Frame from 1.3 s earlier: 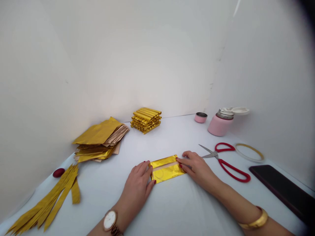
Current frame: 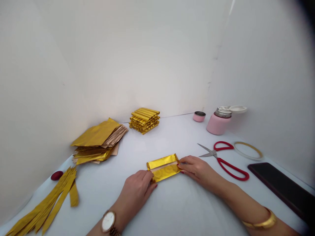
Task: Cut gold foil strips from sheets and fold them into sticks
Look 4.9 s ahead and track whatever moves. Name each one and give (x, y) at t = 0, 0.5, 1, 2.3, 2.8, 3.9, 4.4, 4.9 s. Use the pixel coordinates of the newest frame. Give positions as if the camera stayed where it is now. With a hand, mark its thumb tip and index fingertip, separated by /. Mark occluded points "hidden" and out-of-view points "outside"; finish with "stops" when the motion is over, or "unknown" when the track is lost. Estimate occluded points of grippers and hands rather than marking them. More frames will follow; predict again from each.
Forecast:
left hand: (154, 183)/(154, 180) (152, 180)/(156, 179) (148, 179)/(154, 177) (146, 175)/(150, 177) (146, 174)/(150, 172) (146, 174)/(149, 172) (144, 175)/(158, 168) (159, 191)/(164, 173)
right hand: (181, 169)/(176, 168) (183, 167)/(180, 170) (182, 170)/(182, 176) (182, 170)/(182, 173) (182, 170)/(181, 173) (182, 169)/(182, 171) (183, 170)/(180, 171) (178, 172)/(171, 172)

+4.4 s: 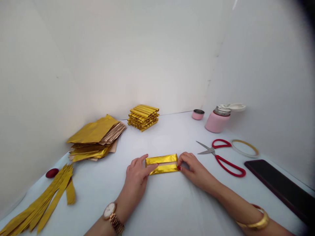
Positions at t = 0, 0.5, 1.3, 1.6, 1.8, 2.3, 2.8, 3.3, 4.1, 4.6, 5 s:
left hand: (143, 172)/(157, 165) (158, 187)/(163, 170) (161, 192)/(163, 171) (162, 192)/(164, 172) (163, 192)/(165, 172) (164, 187)/(162, 174) (163, 188)/(161, 175) (159, 188)/(159, 176) (157, 188)/(158, 175) (156, 187)/(158, 176) (162, 188)/(162, 172)
right hand: (182, 166)/(179, 168) (178, 169)/(170, 169) (178, 186)/(167, 174) (176, 186)/(167, 174) (171, 186)/(166, 177) (172, 186)/(167, 178) (173, 183)/(169, 179) (175, 184)/(168, 177) (185, 172)/(177, 171) (183, 174)/(176, 174) (178, 179)/(170, 171)

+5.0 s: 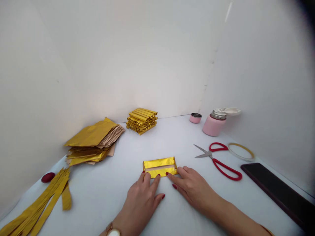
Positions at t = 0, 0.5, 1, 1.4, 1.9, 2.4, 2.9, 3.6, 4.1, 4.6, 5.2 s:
left hand: (159, 193)/(160, 176) (157, 192)/(156, 177) (152, 184)/(157, 181) (148, 180)/(156, 179) (143, 175)/(154, 170) (144, 169)/(149, 170) (143, 164)/(147, 166) (143, 165)/(145, 167) (144, 165)/(149, 161) (143, 167)/(148, 169) (143, 169)/(147, 171)
right hand: (176, 183)/(167, 175) (174, 187)/(169, 176) (177, 185)/(169, 175) (178, 176)/(168, 173) (177, 170)/(169, 170) (177, 164)/(171, 165) (174, 159)/(170, 161) (173, 158)/(171, 159) (174, 161)/(171, 163) (175, 164)/(172, 167) (176, 164)/(173, 166)

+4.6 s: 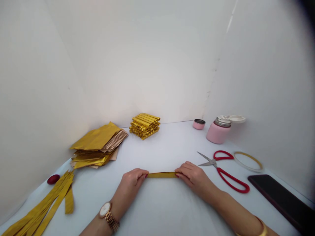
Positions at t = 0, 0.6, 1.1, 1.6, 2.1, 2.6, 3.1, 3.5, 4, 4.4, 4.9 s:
left hand: (145, 174)/(150, 175) (145, 176)/(149, 178) (144, 175)/(147, 179) (145, 184)/(147, 189) (151, 191)/(153, 188) (154, 193)/(158, 187) (160, 198)/(164, 186) (161, 203)/(167, 184) (163, 205)/(168, 184) (166, 206)/(169, 184) (170, 209)/(173, 183)
right hand: (178, 172)/(175, 175) (178, 172)/(176, 174) (180, 172)/(176, 176) (179, 180)/(175, 183) (181, 184)/(176, 186) (180, 185)/(177, 187) (180, 184)/(176, 187) (180, 177)/(180, 184) (177, 178)/(180, 181) (177, 176)/(176, 178) (176, 175)/(175, 178)

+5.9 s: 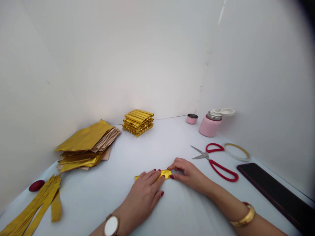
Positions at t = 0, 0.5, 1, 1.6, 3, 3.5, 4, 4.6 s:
folded gold foil piece: (160, 174) (163, 173) (164, 172) (161, 174) (138, 179) (150, 178) (152, 177) (156, 176)
left hand: (162, 192)/(168, 178) (159, 180)/(165, 176) (160, 179)/(165, 176) (167, 194)/(167, 176) (166, 199)/(167, 173) (142, 199)/(145, 175) (150, 196)/(150, 177) (156, 203)/(157, 177)
right hand: (170, 175)/(168, 172) (171, 176)/(168, 169) (173, 173)/(172, 178) (173, 171)/(174, 177) (161, 191)/(156, 167) unknown

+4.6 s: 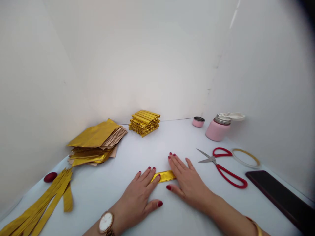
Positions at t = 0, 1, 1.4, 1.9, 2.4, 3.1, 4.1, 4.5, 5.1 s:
folded gold foil piece: (161, 176) (158, 177) (155, 178) (155, 178) (165, 178) (166, 175) (162, 180) (163, 178) (165, 173)
left hand: (161, 202)/(162, 177) (153, 202)/(154, 176) (143, 205)/(147, 179) (144, 197)/(148, 183) (167, 193)/(169, 172) unknown
right hand: (166, 187)/(165, 162) (166, 196)/(162, 170) unknown

